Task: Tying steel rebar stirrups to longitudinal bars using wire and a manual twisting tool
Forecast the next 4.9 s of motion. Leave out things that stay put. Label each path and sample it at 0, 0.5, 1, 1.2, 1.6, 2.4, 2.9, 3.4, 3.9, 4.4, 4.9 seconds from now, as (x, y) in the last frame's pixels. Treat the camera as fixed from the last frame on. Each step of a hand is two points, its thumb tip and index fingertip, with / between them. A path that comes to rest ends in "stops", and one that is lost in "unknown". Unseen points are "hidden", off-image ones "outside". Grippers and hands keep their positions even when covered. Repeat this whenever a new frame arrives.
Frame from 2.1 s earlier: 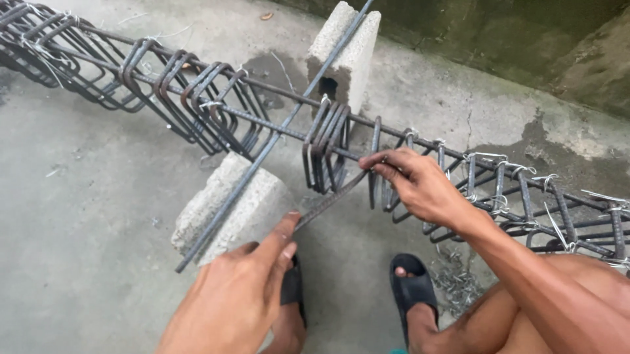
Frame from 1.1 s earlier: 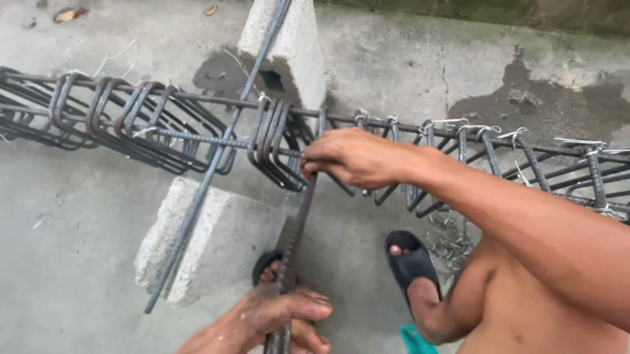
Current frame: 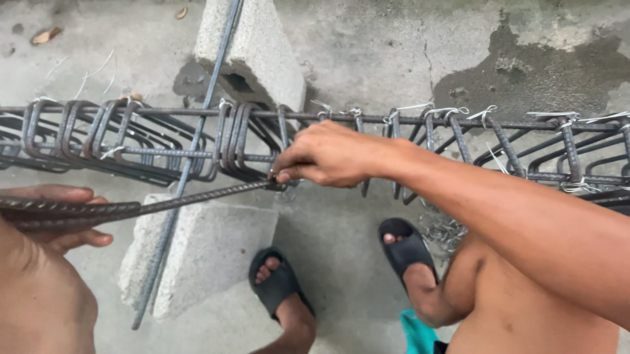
bent rebar twisting hook tool: (138, 209) (161, 251) (273, 271) (325, 273) (346, 266) (167, 278) (103, 290) (163, 274) (150, 288) (243, 290) (288, 298)
left hand: outside/(62, 196) (49, 248)/(83, 241) outside/(249, 353) (337, 350)/(326, 349) (378, 329)/(376, 332) (77, 319)/(102, 284) (124, 315)/(122, 278) (152, 297)/(115, 269) (33, 286)/(17, 270) outside/(148, 325) outside
right hand: (283, 177)/(278, 178) (290, 180)/(287, 179) (291, 168)/(288, 166) (289, 164)/(282, 167) (300, 172)/(280, 169) (290, 169)/(284, 174) (284, 165)/(282, 171) (277, 172)/(276, 174) (275, 179)/(274, 180) (273, 174)/(282, 174) (278, 175)/(283, 173)

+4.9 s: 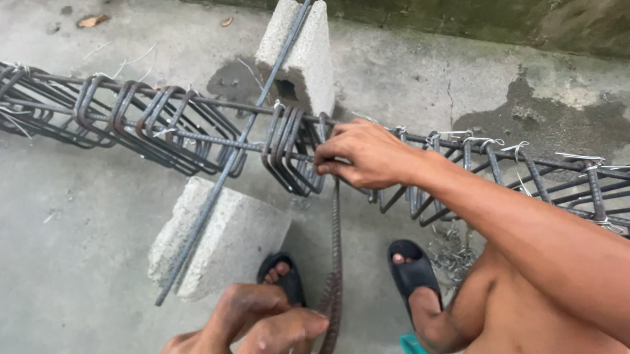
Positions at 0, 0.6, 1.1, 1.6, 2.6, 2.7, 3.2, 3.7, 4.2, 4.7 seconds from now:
bent rebar twisting hook tool: (337, 275) (266, 204) (336, 274) (323, 266) (309, 270) (320, 269) (321, 246) (314, 239) (331, 258) (362, 251)
left hand: (314, 326)/(320, 322) (242, 233)/(213, 279) (305, 321)/(284, 320) (285, 322)/(287, 307) (219, 301)/(185, 299) (248, 307)/(209, 291) (266, 276)/(222, 266) (258, 260)/(214, 253) (280, 296)/(274, 312) (367, 307)/(372, 305)
right hand: (321, 172)/(324, 172) (328, 156)/(316, 159) (321, 174)/(314, 177) (319, 176)/(321, 175) (319, 173)/(315, 171) (319, 173)/(316, 171) (320, 174)/(316, 173) (321, 173)/(317, 173) (340, 206)/(314, 174) (341, 192)/(328, 180)

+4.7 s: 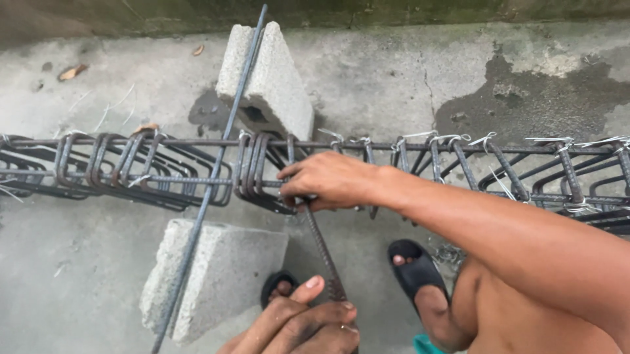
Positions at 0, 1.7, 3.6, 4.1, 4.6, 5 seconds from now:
bent rebar twisting hook tool: (331, 273) (147, 170) hidden (333, 283) stops
left hand: (340, 332)/(345, 330) (48, 144)/(53, 192) unknown
right hand: (315, 207)/(299, 198) (306, 202)/(291, 156) (296, 195)/(294, 165) (307, 218)/(295, 164) (304, 183)/(286, 171) (294, 196)/(293, 172)

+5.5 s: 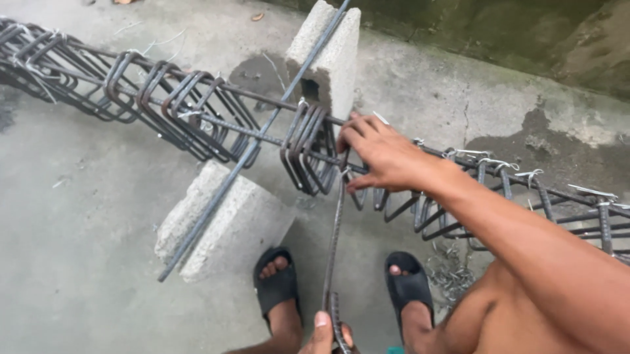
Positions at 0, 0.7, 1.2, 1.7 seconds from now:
bent rebar twisting hook tool: (330, 270) (286, 232) (330, 150) (339, 127)
left hand: (326, 317)/(350, 343) (295, 290)/(294, 287) (307, 194)/(298, 172) (313, 159)/(304, 143)
right hand: (345, 193)/(345, 147) (351, 184)/(360, 118) (355, 163)/(373, 130) (366, 153)/(383, 127)

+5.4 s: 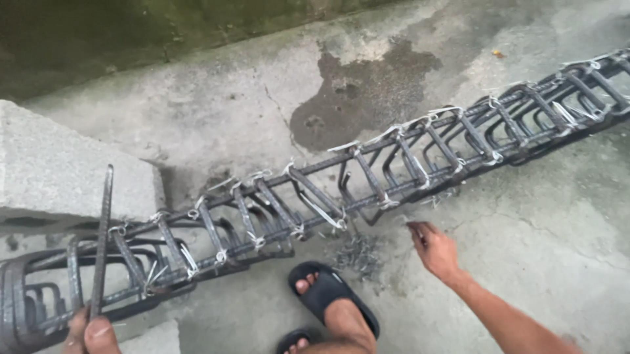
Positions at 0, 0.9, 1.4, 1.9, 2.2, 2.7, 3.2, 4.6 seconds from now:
bent rebar twisting hook tool: (100, 261) (371, 317) (87, 260) outside outside outside outside outside
short folded silver tie wire: (408, 222) (388, 282) (151, 292) outside outside outside outside outside
left hand: (77, 328)/(80, 313) outside/(344, 331) (143, 307)/(165, 324) outside outside/(21, 335) outside outside outside
right hand: (416, 234)/(412, 225) (404, 275)/(386, 260) unknown

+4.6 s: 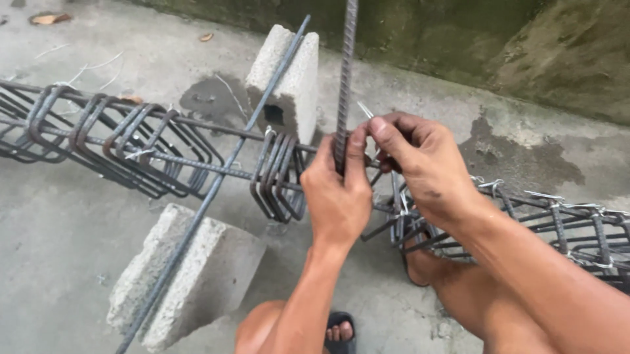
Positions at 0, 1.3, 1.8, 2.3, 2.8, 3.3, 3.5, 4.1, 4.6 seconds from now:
bent rebar twisting hook tool: (344, 103) (355, 89) (322, 90) (341, 89) (340, 94) (395, 104) (411, 100) (436, 129) (418, 126)
short folded silver tie wire: (368, 118) (389, 119) (399, 202) (375, 184) (378, 150) (408, 117) (413, 121) (488, 78) (481, 63)
left hand: (359, 138)/(363, 142) (368, 124)/(379, 153) (334, 128)/(347, 148) (348, 131)/(361, 133) (361, 137)/(368, 149) (388, 154)/(389, 148) (396, 155)/(394, 139) (408, 175)/(414, 149) (397, 159)/(384, 171)
right hand: (375, 128)/(364, 138) (382, 131)/(365, 138) (371, 204)/(341, 203) (370, 171)/(370, 174) (399, 144)/(390, 158) (421, 107)/(422, 140) (421, 104)/(426, 142) (510, 66)/(481, 95) (501, 60)/(470, 100)

